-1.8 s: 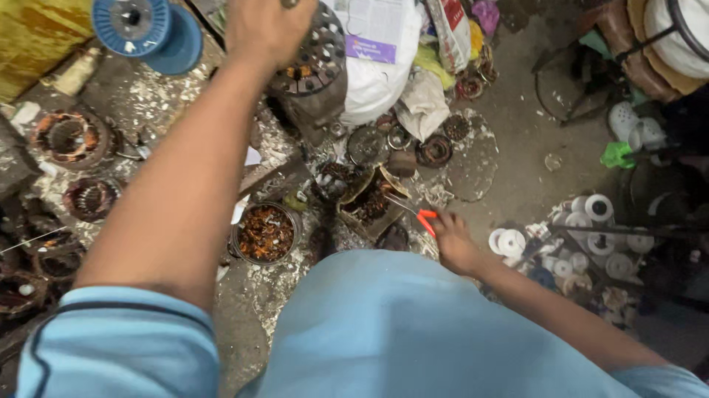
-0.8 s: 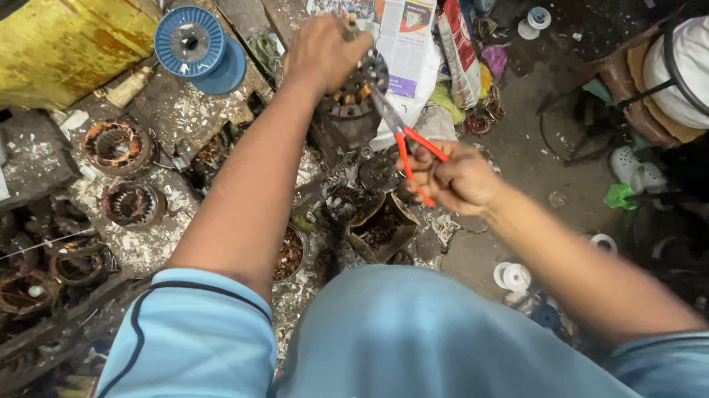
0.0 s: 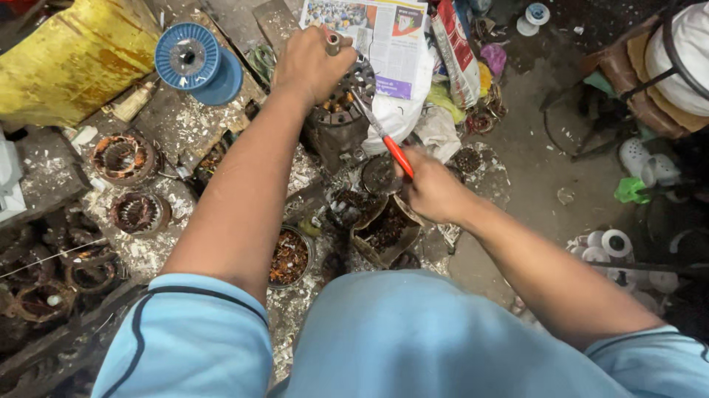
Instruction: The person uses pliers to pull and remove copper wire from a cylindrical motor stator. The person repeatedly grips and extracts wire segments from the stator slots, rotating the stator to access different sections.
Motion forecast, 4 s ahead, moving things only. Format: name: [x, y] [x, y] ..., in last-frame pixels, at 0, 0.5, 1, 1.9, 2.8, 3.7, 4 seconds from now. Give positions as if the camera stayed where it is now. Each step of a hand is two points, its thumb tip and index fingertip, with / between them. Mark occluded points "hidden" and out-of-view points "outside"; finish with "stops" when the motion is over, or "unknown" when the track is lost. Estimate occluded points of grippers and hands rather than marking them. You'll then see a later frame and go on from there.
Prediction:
orange-handled long-nose pliers: [387, 139] [375, 137] [397, 158] [391, 149] [381, 160] [385, 167] [390, 177]
left hand: [349, 52]/[327, 48] [347, 55]/[333, 46] [350, 57]/[337, 54] [351, 53]/[336, 51] [345, 55]/[347, 42] stops
right hand: [410, 188]/[399, 176] [413, 182]/[400, 163] [419, 216]/[391, 172] [418, 215]/[384, 179] [424, 204]/[370, 174] [428, 214]/[377, 184] [409, 230]/[377, 191]

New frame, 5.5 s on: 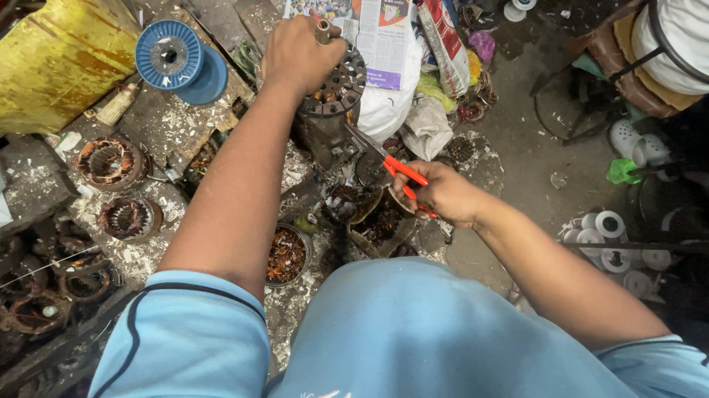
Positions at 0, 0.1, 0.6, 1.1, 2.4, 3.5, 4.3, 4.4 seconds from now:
orange-handled long-nose pliers: [388, 160] [389, 163] [391, 160] [391, 158] [423, 197] [369, 129] stops
left hand: [336, 43]/[324, 38] [334, 44]/[325, 38] [333, 44]/[330, 35] [336, 46]/[332, 36] [332, 45]/[320, 39] [342, 44]/[320, 32] [338, 36]/[313, 26] [337, 36]/[315, 34]
right hand: [418, 206]/[398, 191] [421, 209]/[399, 194] [418, 203]/[393, 184] [416, 196]/[399, 186] [442, 231]/[426, 215] [410, 171]/[383, 150] [412, 179]/[399, 153] [409, 182]/[394, 153]

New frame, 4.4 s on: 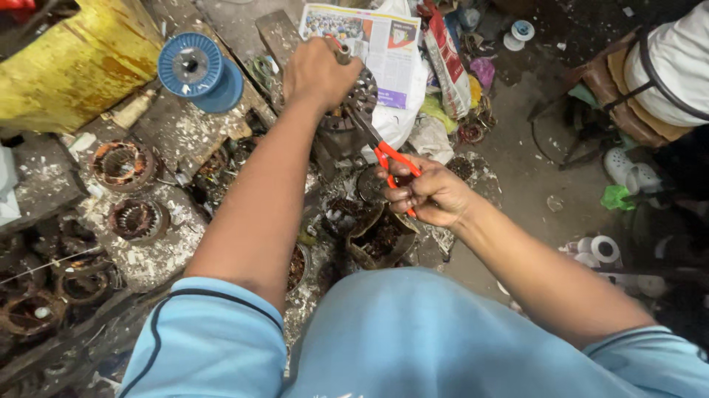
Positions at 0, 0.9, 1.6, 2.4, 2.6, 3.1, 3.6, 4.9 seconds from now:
orange-handled long-nose pliers: [380, 148] [384, 146] [379, 147] [383, 138] [389, 129] [392, 167] [374, 147] [400, 173]
left hand: [354, 60]/[333, 56] [358, 55]/[339, 53] [340, 56]/[333, 50] [349, 65]/[325, 55] [343, 61]/[324, 58] [346, 65]/[323, 58] [348, 65]/[325, 57] [342, 65]/[314, 61]
right hand: [419, 198]/[407, 170] [392, 186]/[379, 167] [403, 185]/[392, 138] [412, 178]/[403, 172] [420, 164]/[412, 157] [440, 214]/[388, 181] [390, 192]/[381, 180] [428, 228]/[400, 196]

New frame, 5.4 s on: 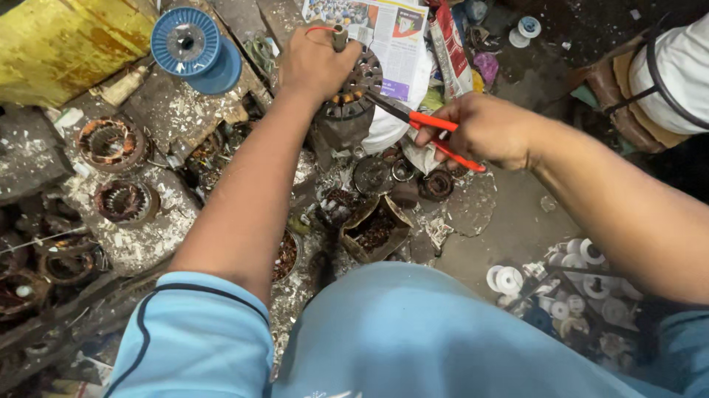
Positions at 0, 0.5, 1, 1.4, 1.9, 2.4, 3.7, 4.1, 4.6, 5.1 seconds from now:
orange-handled long-nose pliers: [412, 119] [405, 122] [400, 124] [405, 116] [398, 120] [403, 116] [400, 128] [402, 128] [391, 147] [398, 140]
left hand: [356, 46]/[335, 37] [365, 56]/[346, 44] [364, 53]/[345, 37] [363, 52]/[345, 37] [363, 53]/[346, 35] [361, 50]/[346, 34] [358, 50]/[347, 40] [361, 55]/[344, 40] [367, 60]/[348, 38] [357, 55]/[352, 41]
right hand: [454, 163]/[422, 153] [439, 147]/[422, 144] [453, 171]/[417, 145] [456, 151]/[428, 127] [443, 170]/[411, 149] [431, 152]/[434, 119] [414, 191]/[415, 140] [434, 167]/[430, 132] [418, 184]/[391, 171] [415, 202]/[405, 184]

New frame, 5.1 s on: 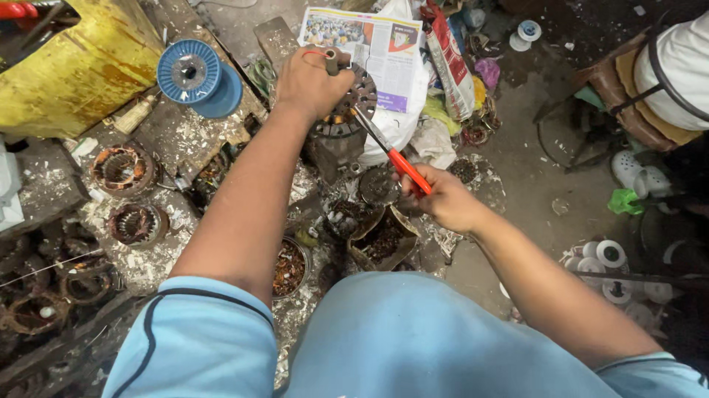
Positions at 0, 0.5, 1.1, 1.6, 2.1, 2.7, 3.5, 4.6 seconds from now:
orange-handled long-nose pliers: [392, 154] [398, 154] [384, 152] [403, 182] [390, 155] [387, 149] [392, 156] [371, 158]
left hand: [347, 76]/[343, 62] [350, 72]/[341, 62] [352, 71]/[337, 59] [351, 73]/[345, 58] [349, 72]/[345, 55] [340, 53]/[327, 49] [340, 72]/[343, 61] [341, 70]/[349, 59]
right hand: [413, 213]/[402, 196] [415, 198]/[406, 162] [417, 203]/[420, 197] [445, 236]/[397, 199] [428, 205]/[404, 180] [412, 198]/[408, 180] [423, 174]/[416, 174] [395, 179]/[384, 180]

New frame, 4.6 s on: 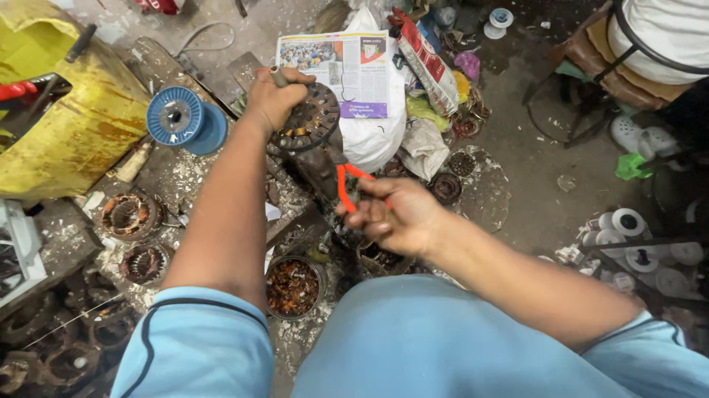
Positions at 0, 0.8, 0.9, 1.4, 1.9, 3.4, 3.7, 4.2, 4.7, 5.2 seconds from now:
orange-handled long-nose pliers: [342, 168] [380, 155] [379, 170] [438, 231] [435, 223] [354, 152] [354, 158] [349, 156] [355, 151] [349, 157]
left hand: [303, 92]/[310, 80] [294, 87]/[305, 79] [295, 90]/[305, 81] [307, 101]/[309, 86] [307, 92]/[293, 83] [310, 94]/[294, 82] [314, 93]/[294, 79] [308, 90]/[295, 82] [308, 91]/[291, 87] [302, 91]/[294, 81]
right hand: [368, 184]/[358, 187] [403, 168]/[393, 171] [403, 185]/[396, 189] [452, 249]/[455, 244] [450, 249]/[447, 246] [380, 167]/[384, 181] [377, 202]/[373, 175] [368, 196]/[370, 156] [387, 190]/[374, 163] [376, 193]/[371, 156]

